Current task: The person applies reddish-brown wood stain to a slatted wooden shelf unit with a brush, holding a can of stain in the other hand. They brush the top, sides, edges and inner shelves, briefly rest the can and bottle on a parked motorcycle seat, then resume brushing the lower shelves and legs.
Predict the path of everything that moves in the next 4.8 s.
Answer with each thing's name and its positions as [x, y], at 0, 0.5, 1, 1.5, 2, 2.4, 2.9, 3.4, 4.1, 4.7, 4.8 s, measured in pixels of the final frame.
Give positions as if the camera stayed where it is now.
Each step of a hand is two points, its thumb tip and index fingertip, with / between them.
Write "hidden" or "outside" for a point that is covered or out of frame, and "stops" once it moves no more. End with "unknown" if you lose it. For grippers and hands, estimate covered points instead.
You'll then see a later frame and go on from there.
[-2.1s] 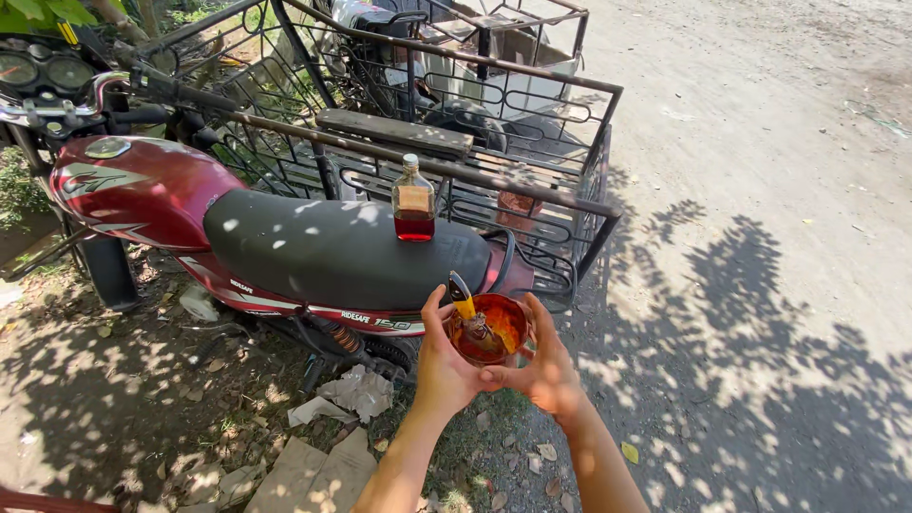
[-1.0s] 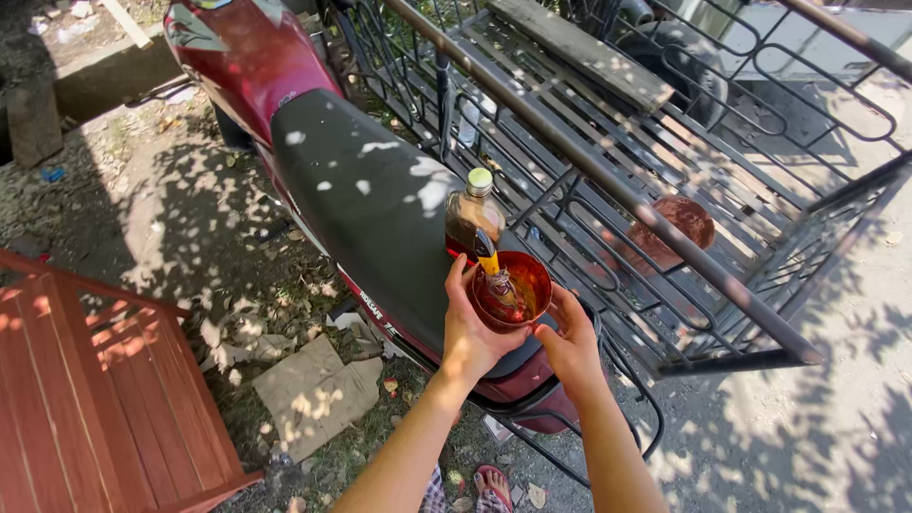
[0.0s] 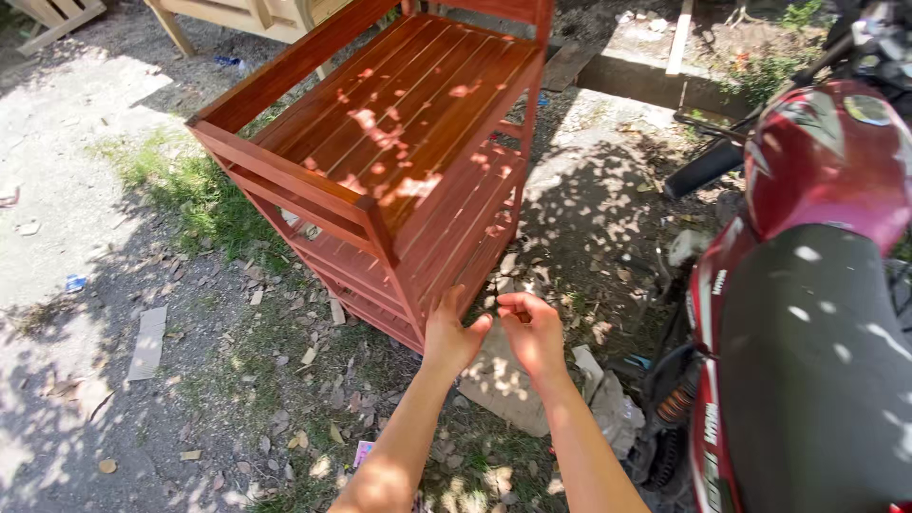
reddish-brown slatted wooden shelf unit: [392, 164] [411, 170] [412, 164] [407, 166] [421, 177] [420, 220] [408, 217] [420, 210] stops
left hand: [488, 320]/[463, 283] [382, 293]/[375, 267] [421, 306]/[428, 290] [451, 316]/[443, 305] [451, 354]/[442, 342] [501, 414]/[496, 404] [488, 407]/[467, 388] [561, 440]/[559, 401] outside/[796, 498] outside/[796, 480] outside/[793, 480]
right hand: [501, 310]/[498, 300] [424, 313]/[430, 291] [413, 319]/[431, 299] [427, 300]/[429, 299] [456, 330]/[440, 323] [491, 375]/[482, 370] [463, 393]/[466, 369] [594, 454]/[623, 425] outside outside outside

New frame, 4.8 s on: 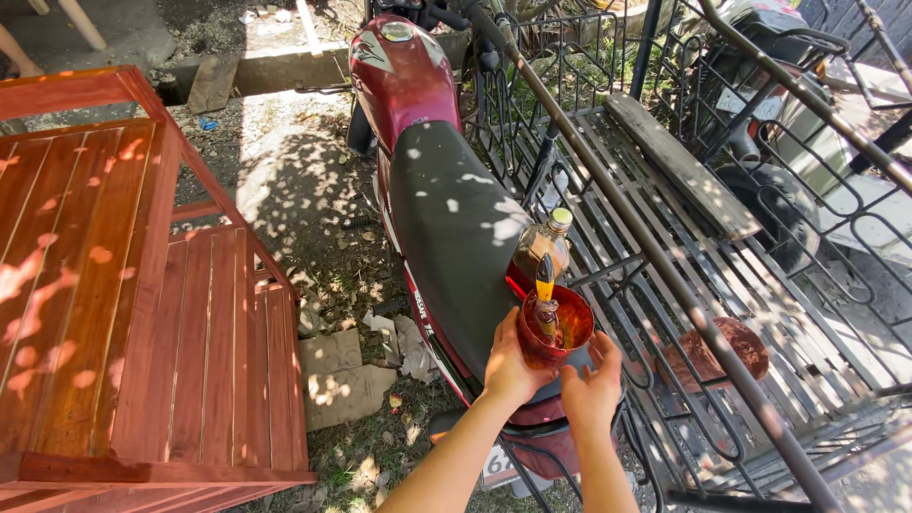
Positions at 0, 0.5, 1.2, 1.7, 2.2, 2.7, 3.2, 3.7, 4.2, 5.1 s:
reddish-brown slatted wooden shelf unit: [135, 306] [135, 306] [135, 306] [135, 306] [135, 306] [135, 306] [135, 306] [252, 359] [262, 347] [319, 329]
left hand: [558, 373]/[513, 305] [457, 359]/[446, 331] outside outside outside [16, 311]/[43, 290] [114, 361]/[125, 346] [123, 380]/[113, 373] [165, 354]/[158, 344] [317, 306]/[315, 294]
right hand: [568, 367]/[598, 334] [477, 346]/[493, 324] [16, 391]/[11, 354] outside outside [30, 360]/[59, 340] [115, 380]/[126, 379] [143, 404]/[149, 412] [210, 378]/[215, 386] [307, 386]/[350, 404]

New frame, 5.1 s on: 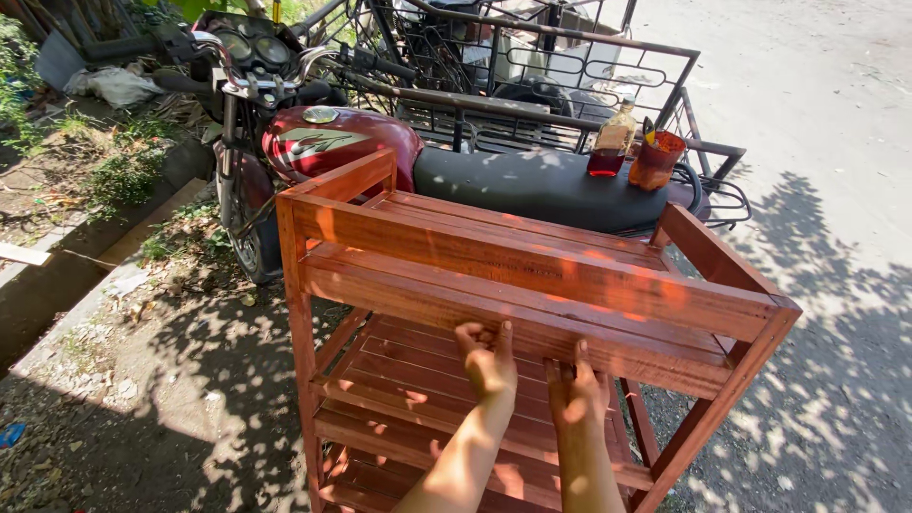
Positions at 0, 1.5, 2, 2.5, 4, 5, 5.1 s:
paintbrush with yellow and black handle: [650, 135] [650, 135] [650, 135] [650, 135] [650, 135] [629, 145] [650, 131]
reddish-brown slatted wooden shelf unit: [513, 342] [525, 334] [521, 330] [526, 369] stops
left hand: [508, 321]/[482, 328] [532, 319]/[538, 318] [531, 302]/[530, 302] [575, 353]/[554, 335] [668, 226]/[645, 203] [611, 218]/[575, 201] [631, 201]/[591, 184]
right hand: [583, 347]/[595, 337] [619, 352]/[638, 337] [616, 331]/[632, 319] [639, 362]/[635, 357] [688, 203]/[689, 184] [615, 188]/[626, 120] [631, 175]/[644, 93]

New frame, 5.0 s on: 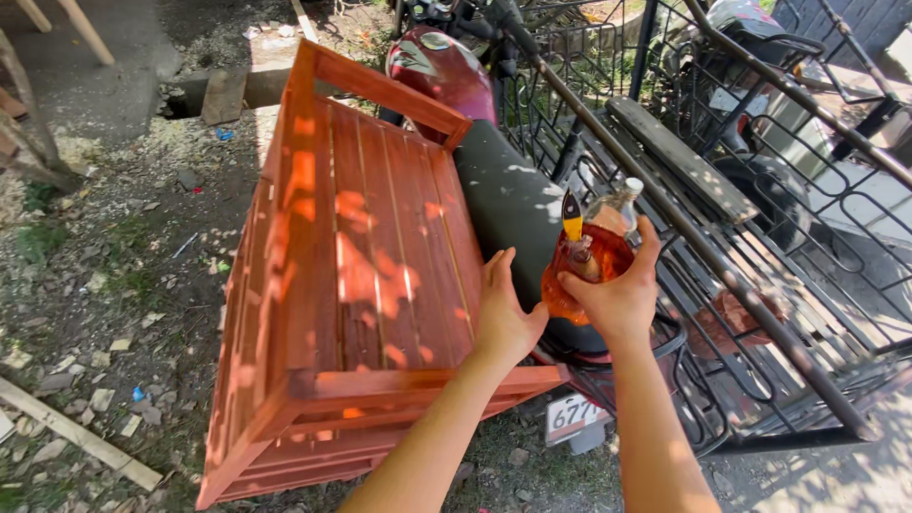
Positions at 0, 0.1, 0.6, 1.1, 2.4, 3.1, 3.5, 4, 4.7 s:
red-stained plastic cup: [586, 274] [565, 261] [165, 295] [56, 303] [212, 223] [246, 222] [253, 229] [277, 227] [274, 227]
paintbrush with yellow and black handle: [573, 231] [540, 210] [108, 245] [7, 273] [149, 195] [201, 214] [209, 224] [216, 230] [245, 256]
left hand: [539, 303]/[509, 250] [538, 293]/[494, 231] [204, 343]/[111, 249] [111, 357]/[47, 302] [224, 265]/[228, 199] [239, 259]/[268, 200] [241, 258]/[279, 215] [262, 260]/[297, 219] [267, 256]/[297, 209]
right hand: [565, 279]/[645, 223] [543, 260]/[638, 189] [187, 288]/[264, 189] [37, 329]/[124, 247] [192, 225]/[205, 210] [239, 239]/[243, 244] [241, 243]/[249, 251] [239, 262]/[252, 265] [264, 286]/[271, 291]

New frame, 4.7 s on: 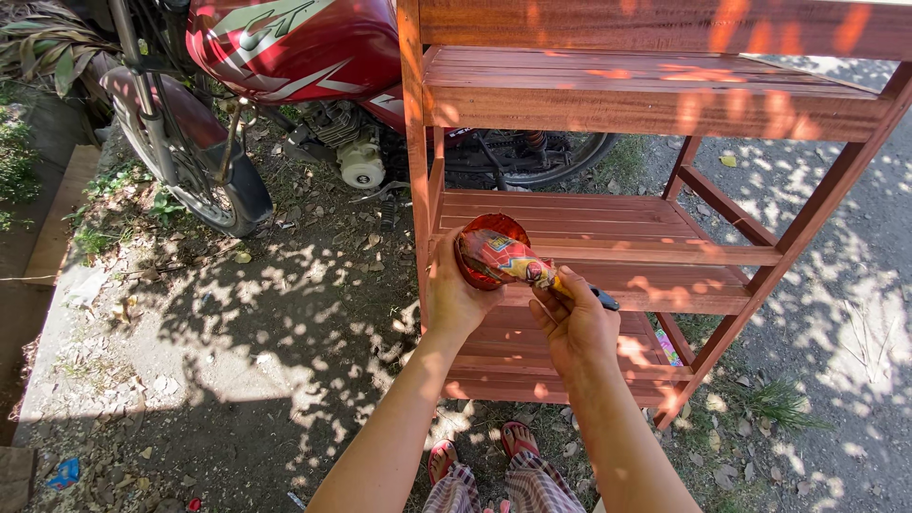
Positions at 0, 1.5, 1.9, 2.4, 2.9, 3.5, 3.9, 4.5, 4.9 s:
red-stained plastic cup: [490, 252] [517, 269] [491, 259] [425, 219] [361, 166] [247, 72] outside outside outside
paintbrush with yellow and black handle: [542, 274] [572, 270] [558, 262] [524, 210] [467, 178] [379, 112] [393, 37] [396, 4] [400, 4]
left hand: [503, 284]/[465, 227] [530, 304]/[497, 243] [511, 291]/[474, 232] [472, 253]/[418, 205] [423, 213]/[358, 174] [342, 145]/[278, 107] [355, 60]/[308, 15] [365, 24]/outside [370, 48]/[318, 1]
right hand: [564, 272]/[558, 274] [558, 272]/[568, 265] [552, 256]/[561, 246] [534, 206]/[533, 197] [477, 169]/[473, 165] [387, 106]/[385, 99] [400, 31]/[405, 27] outside [411, 1]/outside

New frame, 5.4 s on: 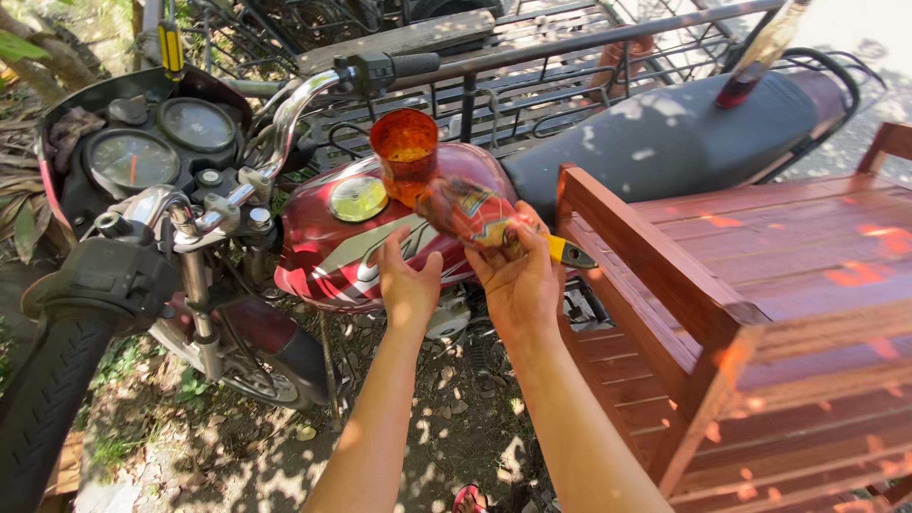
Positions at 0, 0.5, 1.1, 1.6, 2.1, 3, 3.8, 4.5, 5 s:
paintbrush with yellow and black handle: [510, 228] [766, 389] [756, 406] [756, 422] [714, 418] [700, 411] [767, 395] outside outside
left hand: [435, 255]/[404, 228] [572, 347]/[556, 311] [603, 373]/[586, 327] [584, 368]/[578, 320] [575, 383]/[567, 336] [556, 400]/[534, 358] [608, 387]/[598, 356] [722, 423]/[710, 396] [753, 407]/[744, 378]
right hand: [528, 226]/[521, 206] [814, 410]/[791, 372] [747, 397]/[755, 384] [740, 408]/[766, 384] [680, 403]/[705, 378] [663, 376]/[692, 361] [724, 375]/[752, 350] outside outside

